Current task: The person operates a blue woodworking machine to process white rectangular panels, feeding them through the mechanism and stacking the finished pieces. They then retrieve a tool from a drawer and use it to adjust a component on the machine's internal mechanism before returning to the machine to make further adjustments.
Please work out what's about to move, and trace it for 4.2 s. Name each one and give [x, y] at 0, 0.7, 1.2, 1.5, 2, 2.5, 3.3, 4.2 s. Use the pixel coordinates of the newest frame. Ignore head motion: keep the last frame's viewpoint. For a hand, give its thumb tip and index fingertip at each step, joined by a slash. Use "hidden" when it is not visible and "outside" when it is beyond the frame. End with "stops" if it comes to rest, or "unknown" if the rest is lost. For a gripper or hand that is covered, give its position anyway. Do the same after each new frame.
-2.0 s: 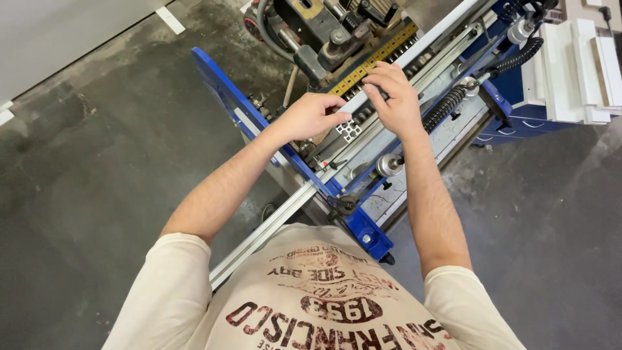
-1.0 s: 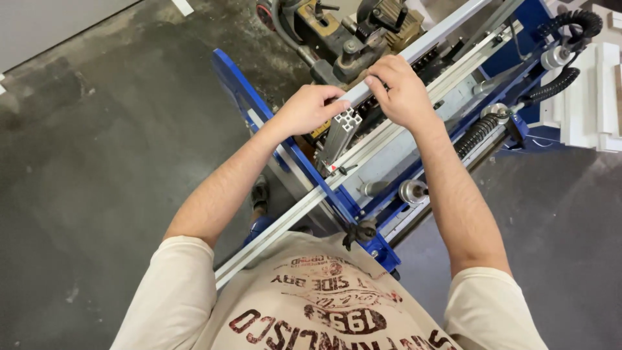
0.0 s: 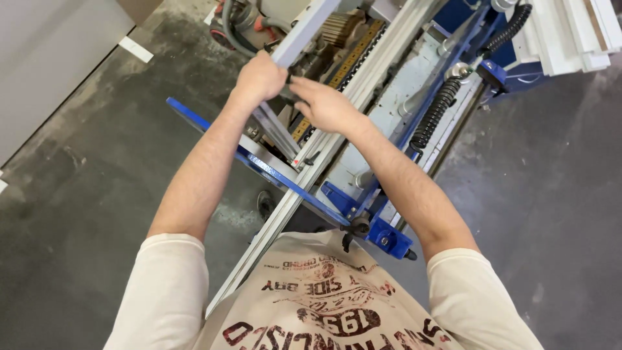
aluminium swing frame with flat handle bar: [308, 26] [280, 23] [272, 22] [275, 17] [283, 16] [286, 20] [302, 51] hidden
left hand: [282, 70]/[272, 66] [248, 67]/[239, 66] [240, 76]/[225, 70] [231, 83]/[221, 78] [228, 88]/[222, 87] [234, 89]/[226, 90] [284, 82]/[277, 73] [385, 234]/[375, 224]
right hand: [297, 105]/[289, 85] [312, 130]/[308, 125] [319, 133]/[316, 127] [323, 142]/[320, 136] [329, 143]/[329, 138] [334, 145]/[335, 138] [441, 194]/[427, 196] [402, 190]/[414, 162]

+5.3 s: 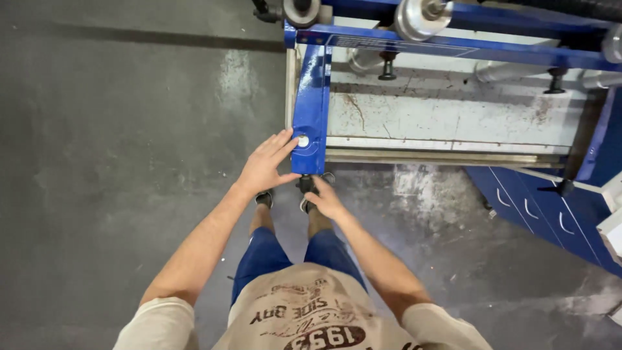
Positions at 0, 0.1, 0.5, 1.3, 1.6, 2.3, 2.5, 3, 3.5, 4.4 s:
black locking lever: [305, 184] [305, 182] [306, 184] [306, 184] [306, 184] [306, 184] [306, 184] [306, 184] [306, 184] [322, 194]
left hand: [302, 177]/[298, 138] [302, 176]/[296, 135] [302, 175]/[296, 133] [310, 172]/[303, 123] [311, 172]/[304, 123] [310, 172]/[305, 123] [311, 172]/[305, 123] [310, 172]/[305, 124] [309, 172]/[305, 124] [309, 172]/[308, 129]
right hand: [302, 189]/[305, 177] [295, 180]/[296, 187] [298, 210]/[303, 189] [313, 168]/[329, 126] [317, 168]/[330, 127] [316, 170]/[330, 128] [316, 170]/[331, 128] [316, 170]/[331, 128] [316, 171]/[331, 127] [295, 212]/[308, 197]

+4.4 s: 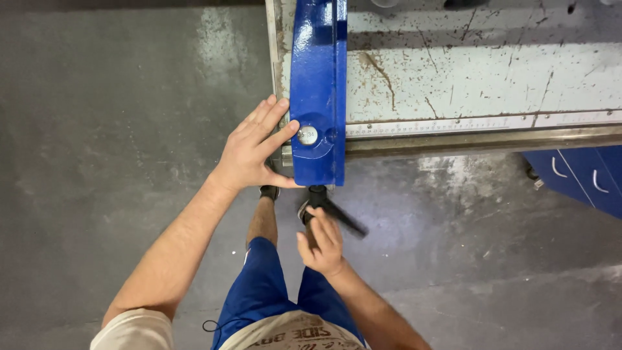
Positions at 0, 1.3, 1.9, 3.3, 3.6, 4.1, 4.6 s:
black locking lever: [332, 208] [326, 196] [326, 196] [317, 198] stops
right hand: [297, 233]/[313, 215] [355, 190]/[344, 197] [367, 176]/[362, 203] [299, 205]/[309, 208] [297, 207]/[308, 208] [327, 212]/[327, 183] [366, 178]/[358, 206]

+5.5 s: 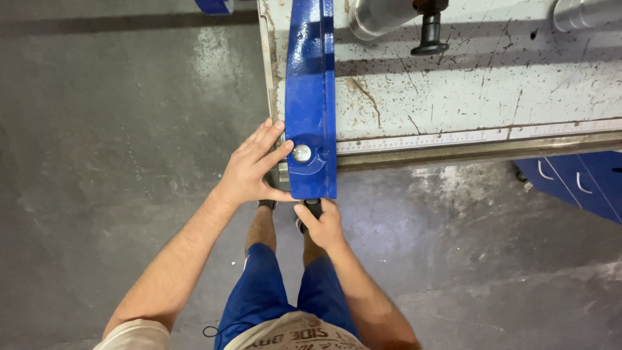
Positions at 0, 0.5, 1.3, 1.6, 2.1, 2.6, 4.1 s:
left hand: [304, 198]/[296, 143] [303, 199]/[295, 144] [300, 200]/[291, 144] [301, 199]/[293, 145] [272, 231]/[257, 192] [16, 292]/[11, 269] unknown
right hand: [295, 206]/[303, 209] [295, 212]/[301, 219] [292, 211]/[300, 218] [295, 212]/[300, 217] [284, 233]/[313, 205] [274, 242]/[284, 235] unknown

